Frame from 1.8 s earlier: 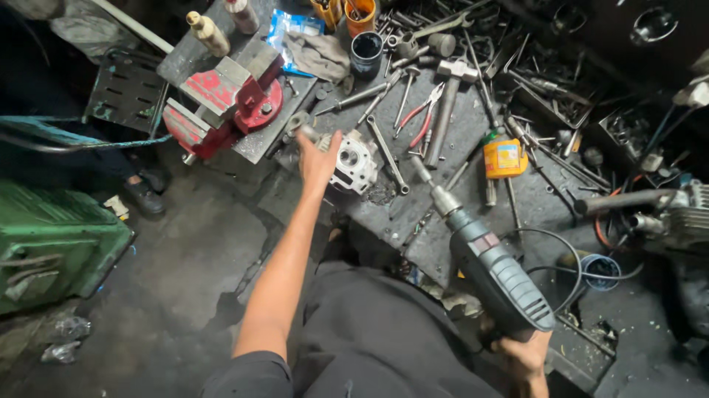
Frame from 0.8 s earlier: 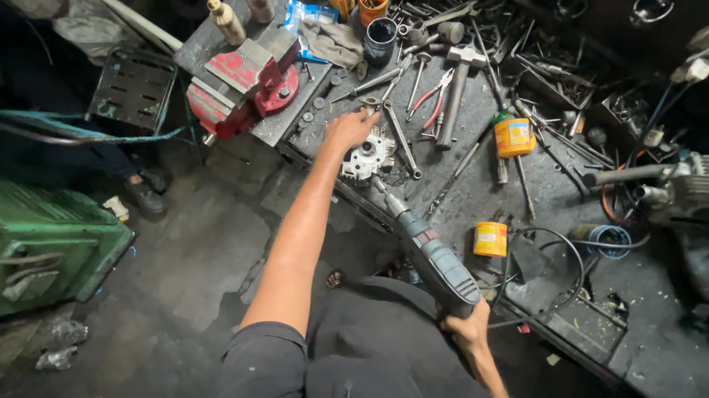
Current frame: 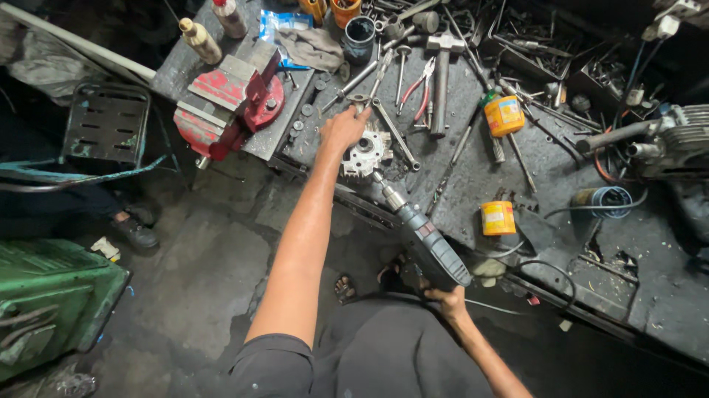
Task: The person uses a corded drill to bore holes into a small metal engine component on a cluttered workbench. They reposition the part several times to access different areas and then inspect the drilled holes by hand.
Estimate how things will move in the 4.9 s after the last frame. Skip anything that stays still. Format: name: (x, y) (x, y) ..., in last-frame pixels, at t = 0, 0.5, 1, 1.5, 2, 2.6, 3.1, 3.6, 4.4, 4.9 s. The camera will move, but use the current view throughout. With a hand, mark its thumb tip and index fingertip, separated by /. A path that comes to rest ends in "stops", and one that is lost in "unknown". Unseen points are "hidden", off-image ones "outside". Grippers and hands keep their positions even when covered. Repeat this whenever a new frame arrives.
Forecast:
gray corded electric drill: (433, 245) (421, 246) (417, 251) (407, 252) (449, 222) (428, 241) (417, 245) (455, 215) (389, 245) (457, 207)
left hand: (371, 107)/(357, 108) (374, 105)/(359, 108) (376, 106)/(362, 110) (377, 103)/(361, 106) (375, 104)/(360, 104) (369, 100)/(355, 103) (370, 100)/(356, 102) (372, 99)/(356, 99) (373, 95)/(357, 92) (370, 94)/(357, 94)
right hand: (425, 292)/(421, 274) (413, 285)/(432, 240) (410, 285)/(430, 242) (414, 286)/(430, 251) (480, 267)/(472, 214) (414, 281)/(417, 255) (429, 289)/(439, 240) (467, 259)/(457, 236) (409, 298)/(417, 236) (477, 257)/(470, 211)

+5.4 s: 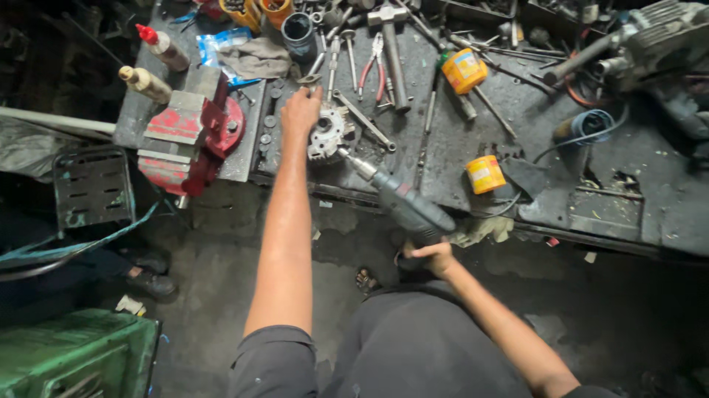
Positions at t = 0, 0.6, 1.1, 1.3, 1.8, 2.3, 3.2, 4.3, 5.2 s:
gray corded electric drill: (410, 207) (445, 251) (411, 233) (407, 239) (403, 241) (401, 243) (446, 195) (449, 167) (389, 241)
small silver cylinder head with pipe: (328, 133) (335, 148) (334, 148) stops
left hand: (322, 84)/(309, 88) (331, 103)/(318, 109) (328, 102)/(311, 103) (328, 103)/(314, 104) (329, 101)/(314, 101) (330, 100)/(317, 102) (328, 103)/(313, 102) (328, 98)/(312, 99) (329, 97)/(318, 103)
right hand: (410, 247)/(401, 234) (457, 306)/(449, 280) (426, 269)/(431, 225) (417, 265)/(424, 226) (412, 269)/(420, 231) (414, 275)/(421, 233) (468, 232)/(448, 214) (488, 206)/(468, 183) (405, 283)/(407, 241)

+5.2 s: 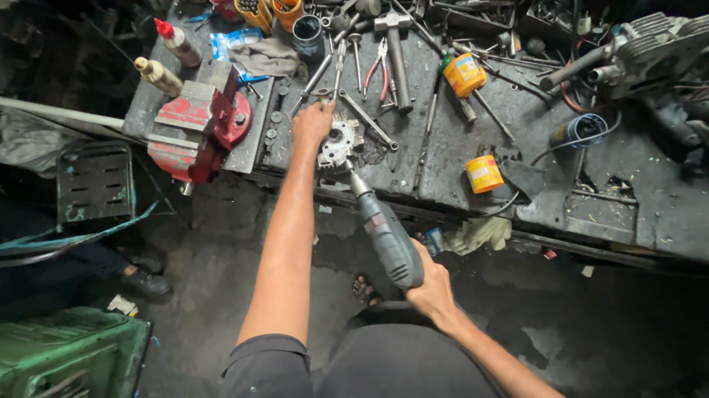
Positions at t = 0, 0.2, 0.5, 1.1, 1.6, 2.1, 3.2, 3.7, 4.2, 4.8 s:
gray corded electric drill: (389, 238) (387, 236) (430, 184) (413, 225) (392, 233) (453, 177) (414, 176) (418, 174) (467, 238) (466, 250)
small silver cylinder head with pipe: (338, 143) (337, 143) (338, 144) (338, 148) (342, 141) (342, 137) (374, 154) (373, 158) (368, 147) (365, 155)
left hand: (335, 97)/(324, 104) (337, 98)/(327, 104) (337, 99)/(326, 108) (332, 104)/(322, 114) (336, 94)/(325, 102) (336, 94)/(327, 101) (360, 129)/(321, 146) (354, 131)/(328, 135) (363, 106)/(340, 107) (365, 114)/(351, 109)
right hand: (404, 281)/(407, 238) (421, 281)/(412, 224) (472, 227)/(452, 185) (410, 274)/(406, 260) (420, 275)/(412, 221) (477, 224)/(460, 202) (445, 221)/(443, 172) (441, 218)/(446, 169) (482, 296)/(493, 252) (477, 312)/(487, 258)

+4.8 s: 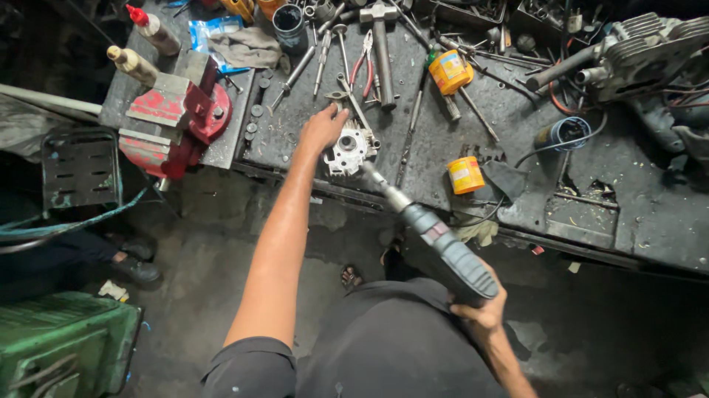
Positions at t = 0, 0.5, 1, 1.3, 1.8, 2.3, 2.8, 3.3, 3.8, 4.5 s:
gray corded electric drill: (446, 250) (423, 241) (430, 232) (456, 218) (419, 243) (400, 254) (424, 237) (420, 240) (428, 231) (423, 238)
right hand: (453, 312)/(466, 259) (436, 291)/(447, 244) (464, 278)/(451, 215) (471, 265)/(457, 232) (413, 287)/(407, 269) (394, 294)/(419, 250) (411, 277)/(413, 255) (412, 275)/(407, 253) (428, 271)/(418, 244) (415, 277)/(410, 261)

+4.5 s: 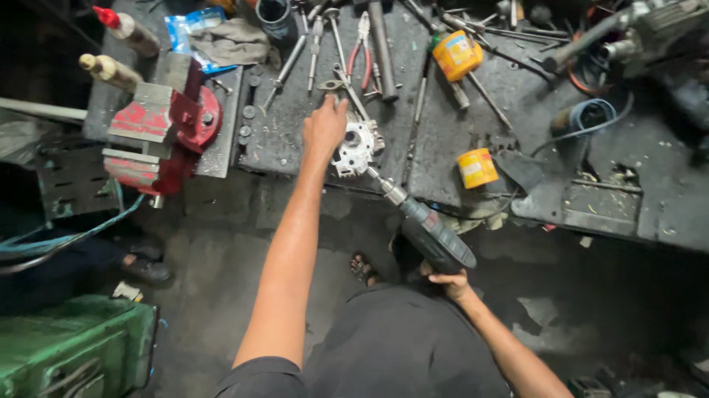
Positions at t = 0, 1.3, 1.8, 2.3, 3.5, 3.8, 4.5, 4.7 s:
gray corded electric drill: (433, 233) (441, 230) (440, 221) (420, 235) (475, 234) (403, 167) (443, 193) (473, 221)
small silver cylinder head with pipe: (354, 147) (360, 140) (357, 139) (356, 136) (356, 139) (355, 143) (356, 121) (358, 124)
left hand: (345, 102)/(332, 98) (352, 97)/(340, 94) (349, 92)/(336, 91) (350, 88)/(334, 89) (328, 121)/(320, 121) (333, 138)/(321, 129) (344, 106)/(310, 109) (350, 109)/(333, 101)
right hand: (427, 275)/(421, 257) (461, 277)/(461, 232) (455, 264)/(444, 260) (431, 285)/(440, 238) (466, 293)/(467, 257) (435, 213)/(432, 161) (454, 243)/(475, 195) (477, 275)/(501, 230)

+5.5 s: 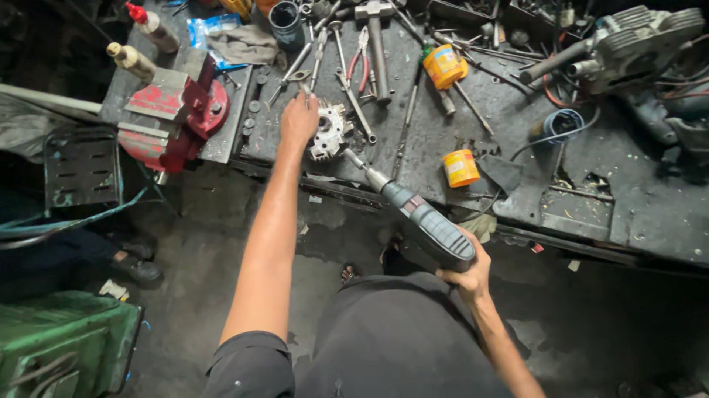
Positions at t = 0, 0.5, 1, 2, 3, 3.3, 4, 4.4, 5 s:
gray corded electric drill: (428, 224) (388, 215) (431, 167) (373, 229) (398, 207) (377, 218) (425, 180) (380, 213) (420, 162)
right hand: (441, 274)/(452, 228) (416, 250)/(413, 204) (465, 205)/(446, 163) (390, 263)/(394, 217) (393, 248)/(388, 230) (386, 256)/(397, 210) (442, 217)/(429, 197) (381, 250)/(392, 210) (454, 198)/(440, 153)

